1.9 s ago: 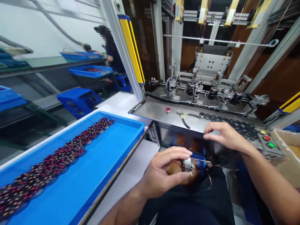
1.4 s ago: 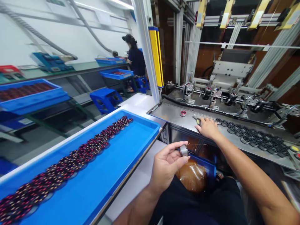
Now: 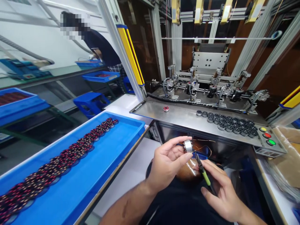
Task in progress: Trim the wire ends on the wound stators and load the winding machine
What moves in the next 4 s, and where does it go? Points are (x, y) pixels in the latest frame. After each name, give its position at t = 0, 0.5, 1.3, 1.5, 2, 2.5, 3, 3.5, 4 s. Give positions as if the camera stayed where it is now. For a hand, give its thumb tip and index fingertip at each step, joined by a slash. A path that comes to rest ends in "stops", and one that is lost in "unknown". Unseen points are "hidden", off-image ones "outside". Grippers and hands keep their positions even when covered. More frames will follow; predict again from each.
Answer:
copper-wound stator with silver rim: (187, 147) (187, 148) (182, 151) (183, 152) (185, 157) (186, 158) (185, 159) (184, 156) (183, 153)
green and black wire cutters: (203, 173) (201, 170) (197, 172) (198, 172) (199, 170) (204, 166) (210, 175) (205, 173) (196, 171)
left hand: (193, 155)/(190, 138) (193, 156)/(191, 141) (182, 156)/(185, 149) (183, 156)/(186, 149) (184, 162)/(187, 153) (186, 168)/(185, 154) (184, 166)/(185, 158) (179, 161)/(181, 158) (178, 159)/(179, 159)
right hand: (204, 186)/(198, 163) (204, 182)/(196, 163) (201, 183)/(193, 163) (204, 182)/(194, 163) (201, 181)/(194, 160) (206, 178)/(199, 160) (215, 193)/(207, 169) unknown

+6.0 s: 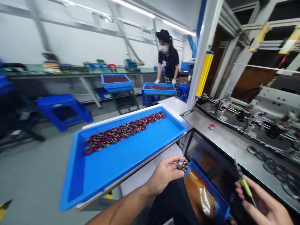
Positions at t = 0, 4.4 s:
green and black wire cutters: (244, 182) (226, 141)
red-wound stator with silver rim: (212, 126) (230, 140)
left hand: (185, 178)/(185, 162) (232, 147)/(224, 134)
right hand: (239, 186)/(236, 170) (243, 220)/(237, 211)

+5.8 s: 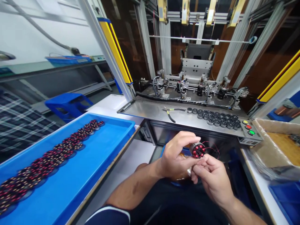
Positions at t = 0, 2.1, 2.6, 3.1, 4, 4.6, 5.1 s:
red-wound stator with silver rim: (198, 151) (188, 153) (186, 155) (184, 156) (183, 159) (186, 158) (189, 159)
left hand: (203, 158)/(201, 140) (195, 177)/(194, 139) unknown

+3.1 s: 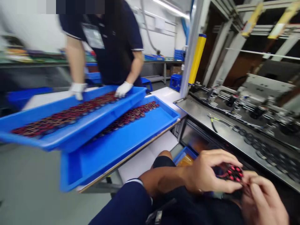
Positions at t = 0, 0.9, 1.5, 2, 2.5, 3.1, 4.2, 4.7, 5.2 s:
red-wound stator with silver rim: (234, 173) (239, 176) (241, 177) (245, 179) (242, 173) (243, 178) (251, 188) (252, 187) (249, 180)
left hand: (245, 195)/(243, 170) (244, 189)/(252, 172) (250, 196)/(253, 173) (253, 198)/(260, 176) (252, 192)/(254, 170) (253, 200)/(253, 174) (262, 208)/(252, 186) (265, 212)/(257, 181) (258, 203)/(255, 174)
right hand: (249, 184)/(250, 186) (249, 179)/(251, 182) (256, 182)/(253, 191) (262, 182)/(260, 189) (256, 185)/(256, 191) (258, 192)/(263, 186) (255, 204)/(263, 193) (259, 202)/(266, 205) (256, 191)/(259, 192)

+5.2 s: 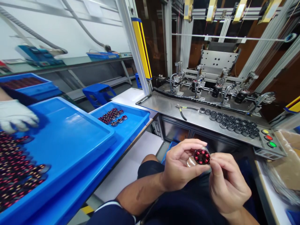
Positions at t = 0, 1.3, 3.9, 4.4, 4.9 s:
red-wound stator with silver rim: (202, 156) (189, 154) (199, 156) (191, 168) (191, 156)
left hand: (210, 173)/(203, 150) (171, 158)/(184, 145) (190, 167)/(206, 151) (169, 157)/(187, 149) (188, 170)/(183, 150)
right hand: (211, 162)/(210, 163) (200, 153)/(200, 157) unknown

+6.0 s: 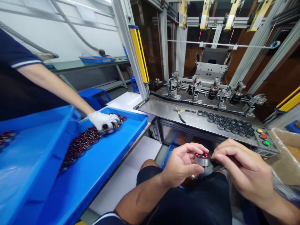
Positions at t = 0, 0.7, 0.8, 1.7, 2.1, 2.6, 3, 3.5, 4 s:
red-wound stator with silver rim: (202, 159) (201, 158) (205, 165) (200, 156) (197, 156) (197, 161) (192, 157) (190, 154) (184, 160)
left hand: (205, 174)/(200, 155) (202, 176)/(204, 162) (203, 183)/(206, 158) (197, 158)/(206, 152) (195, 159)/(204, 153) (200, 169)/(207, 159) (198, 166)/(198, 152) (197, 168)/(195, 150) (189, 167)/(191, 155)
right hand: (217, 154)/(216, 162) (215, 160)/(199, 166) (215, 165)/(199, 165) (209, 157)/(210, 163) (206, 159)/(206, 167) (211, 168)/(212, 163) (217, 167)/(214, 164) (206, 164)/(198, 161) (194, 163)/(193, 161)

